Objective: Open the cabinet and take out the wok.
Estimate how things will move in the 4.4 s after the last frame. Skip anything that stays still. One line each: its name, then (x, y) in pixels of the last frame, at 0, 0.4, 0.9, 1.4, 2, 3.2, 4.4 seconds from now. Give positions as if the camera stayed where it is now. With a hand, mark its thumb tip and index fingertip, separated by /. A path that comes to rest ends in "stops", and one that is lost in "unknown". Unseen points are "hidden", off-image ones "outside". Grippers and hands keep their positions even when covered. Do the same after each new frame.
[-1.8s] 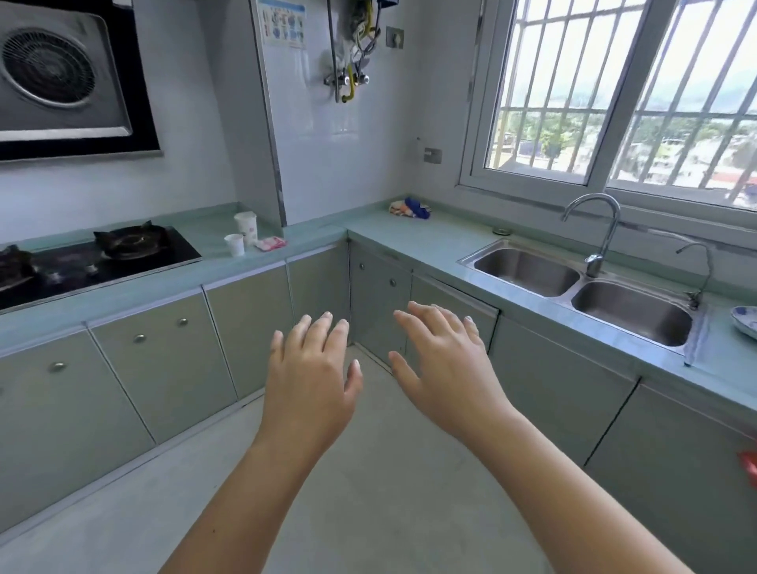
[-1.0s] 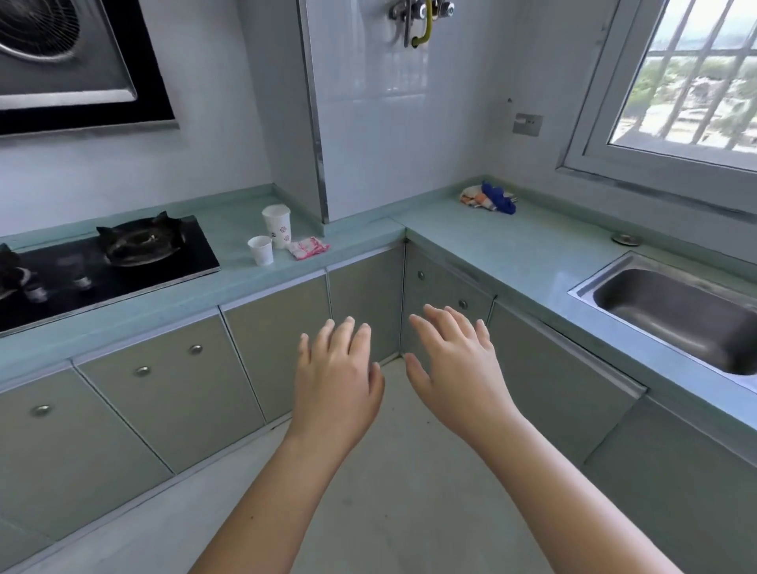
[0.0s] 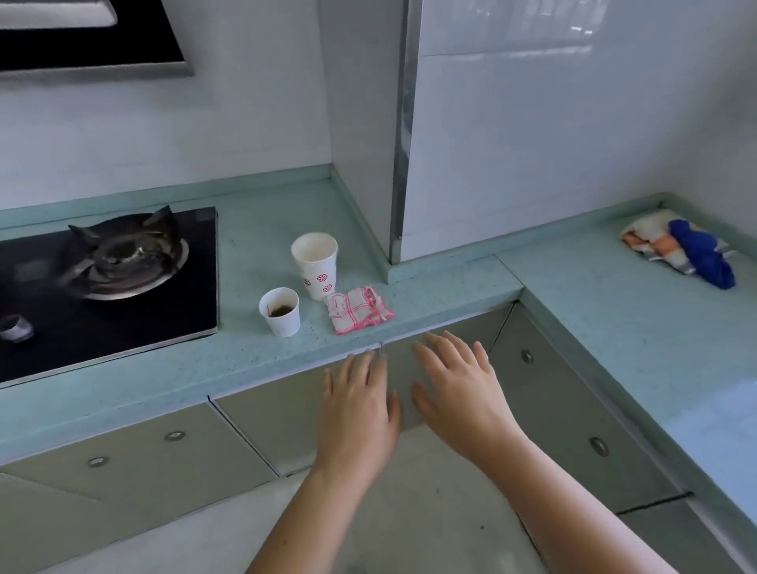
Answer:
green cabinet door: (286, 417) (286, 417) (286, 417) (294, 418) (291, 421) (274, 475) (224, 493)
left hand: (388, 407)/(379, 371) (386, 352)/(374, 334) (376, 356)/(362, 347) (386, 343)/(363, 339) (391, 376)/(368, 370) (341, 550)/(308, 549) outside
right hand: (419, 394)/(419, 358) (414, 371)/(408, 337) (402, 364)/(397, 347) (402, 361)/(398, 343) (412, 385)/(405, 364) (379, 537)/(364, 494) (303, 552)/(289, 512)

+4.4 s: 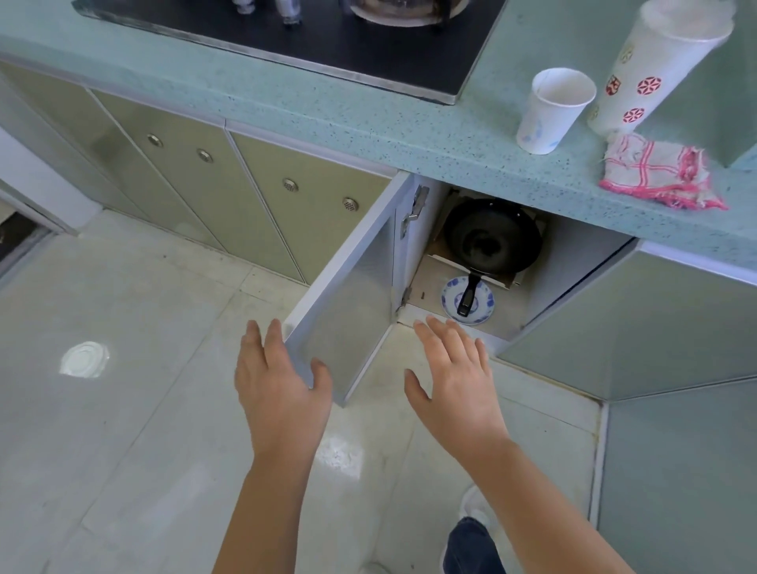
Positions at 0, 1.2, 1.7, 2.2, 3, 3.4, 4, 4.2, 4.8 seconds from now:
black wok: (492, 238) (492, 238) (487, 251) (486, 253) (485, 251) (483, 249) (489, 251) (493, 255) (485, 296)
left hand: (315, 358)/(273, 320) (462, 296)/(455, 281) (465, 296)/(466, 294) (474, 302)/(471, 296) (472, 306)/(469, 301) (469, 308)/(466, 304) (478, 326)/(475, 327) (484, 338)/(482, 340) (477, 390)/(476, 392)
right hand: (412, 375)/(419, 331) (469, 299)/(474, 287) (469, 286)/(473, 282) (466, 280)/(464, 287) (463, 286)/(461, 292) (459, 287)/(458, 294) (464, 304)/(464, 309) (468, 313)/(467, 319) (454, 363)/(456, 372)

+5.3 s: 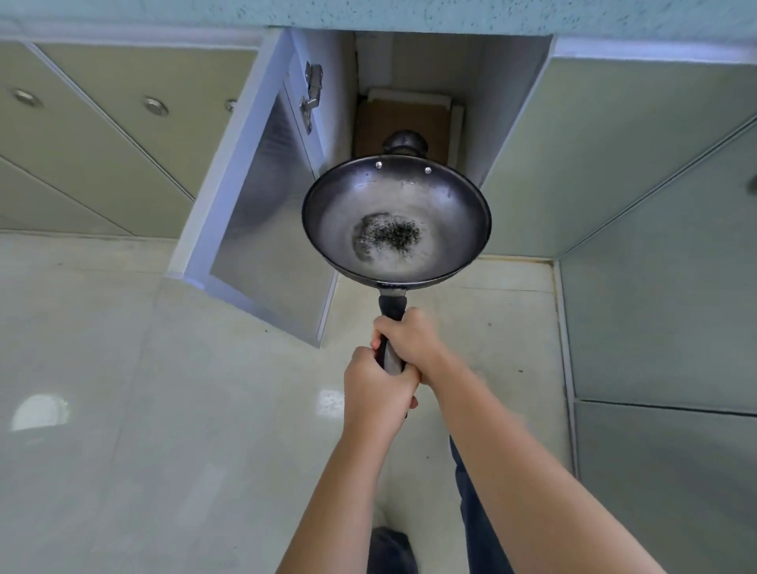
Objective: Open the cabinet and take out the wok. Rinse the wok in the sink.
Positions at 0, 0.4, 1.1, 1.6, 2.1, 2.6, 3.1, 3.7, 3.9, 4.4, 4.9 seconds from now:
black wok: (396, 221) (437, 231) outside outside outside hidden hidden outside outside outside outside
left hand: (409, 360)/(399, 362) (427, 443)/(409, 435) outside unknown
right hand: (380, 329)/(378, 343) (392, 383)/(387, 413) (697, 513)/outside unknown

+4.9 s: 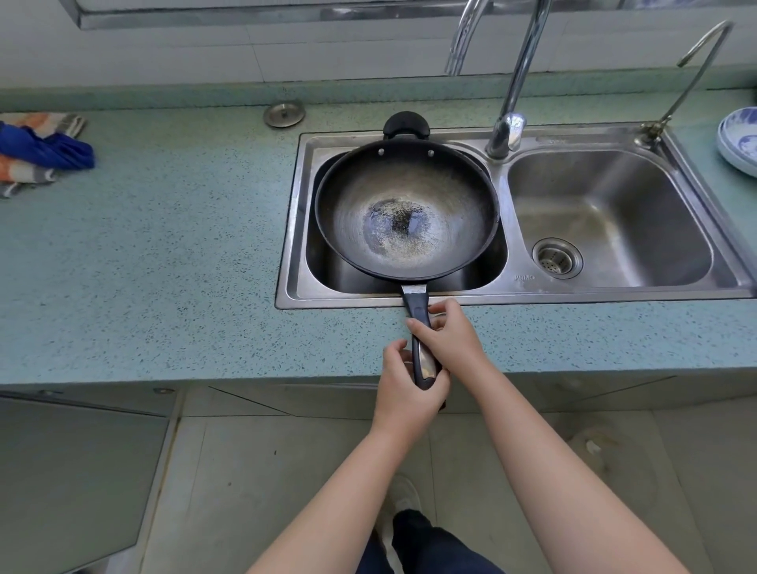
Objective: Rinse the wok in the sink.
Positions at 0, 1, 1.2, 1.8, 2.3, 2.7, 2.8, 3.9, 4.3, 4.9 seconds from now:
chrome faucet handle: (512, 133) (512, 133) (512, 133) (518, 126) (522, 117) (525, 112) (525, 111) (517, 124) stops
left hand: (449, 370)/(412, 340) (474, 264)/(451, 241) (500, 224)/(474, 213) (506, 177)/(479, 173) (508, 173)/(480, 168) (503, 178)/(475, 174) (500, 184)/(474, 178) (437, 345)/(420, 324) (448, 355)/(424, 338) (444, 347)/(434, 345)
right hand: (407, 319)/(426, 312) (498, 248)/(512, 224) (522, 213)/(531, 195) (514, 175)/(515, 146) (518, 163)/(520, 148) (516, 145)/(519, 135) (512, 156)/(517, 137) (441, 322)/(446, 302) (417, 327)/(418, 331) (404, 320)/(407, 322)

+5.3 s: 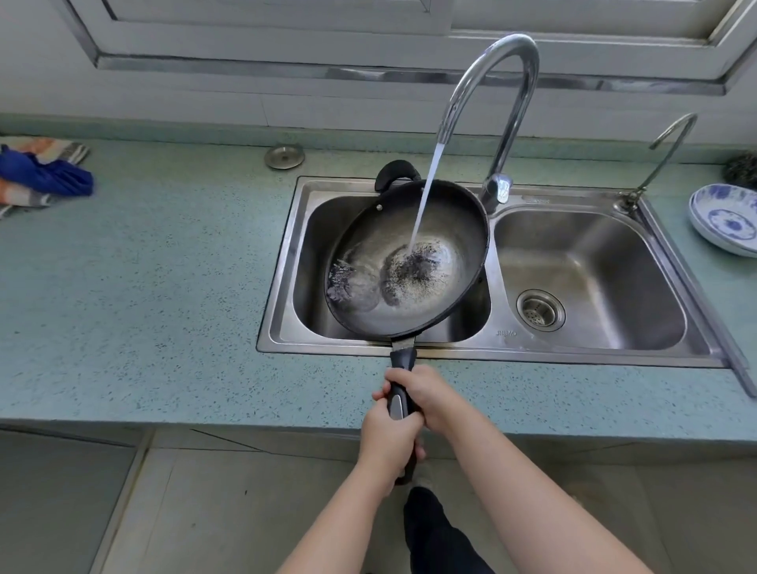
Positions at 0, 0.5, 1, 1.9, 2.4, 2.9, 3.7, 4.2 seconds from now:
black wok: (408, 260) (393, 264) (391, 263) (397, 263) (396, 265) (414, 252) (413, 249) (415, 246)
left hand: (415, 419)/(415, 412) (415, 408)/(401, 397) (416, 417)/(404, 415) (415, 424)/(410, 420) (416, 420)/(403, 412) (424, 431)/(425, 421) (416, 436)/(403, 426) (409, 432)/(403, 429)
right hand: (383, 374)/(384, 386) (372, 378)/(382, 386) (374, 370)/(384, 376) (375, 371)/(382, 380) (376, 372)/(381, 383) (395, 363)/(399, 376) (393, 351)/(383, 377) (404, 346)/(385, 361)

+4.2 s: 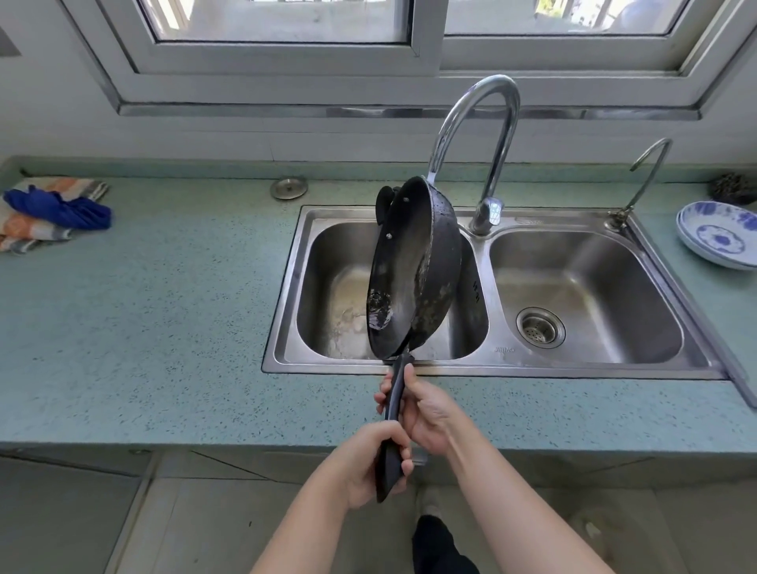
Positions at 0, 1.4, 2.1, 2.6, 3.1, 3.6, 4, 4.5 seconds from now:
black wok: (413, 267) (419, 271) (401, 277) (400, 278) (400, 277) (401, 277) (404, 272) (398, 262)
left hand: (410, 447)/(403, 444) (424, 438)/(419, 438) (394, 440)/(392, 441) (393, 440)/(391, 442) (394, 440)/(391, 443) (395, 439)/(392, 442) (393, 439)/(392, 443) (363, 422)/(358, 423)
right hand: (403, 363)/(385, 378) (403, 372)/(406, 377) (376, 373)/(389, 380) (375, 373)/(389, 378) (376, 373)/(389, 376) (378, 373)/(388, 375) (392, 371)/(390, 374) (375, 367)/(364, 379)

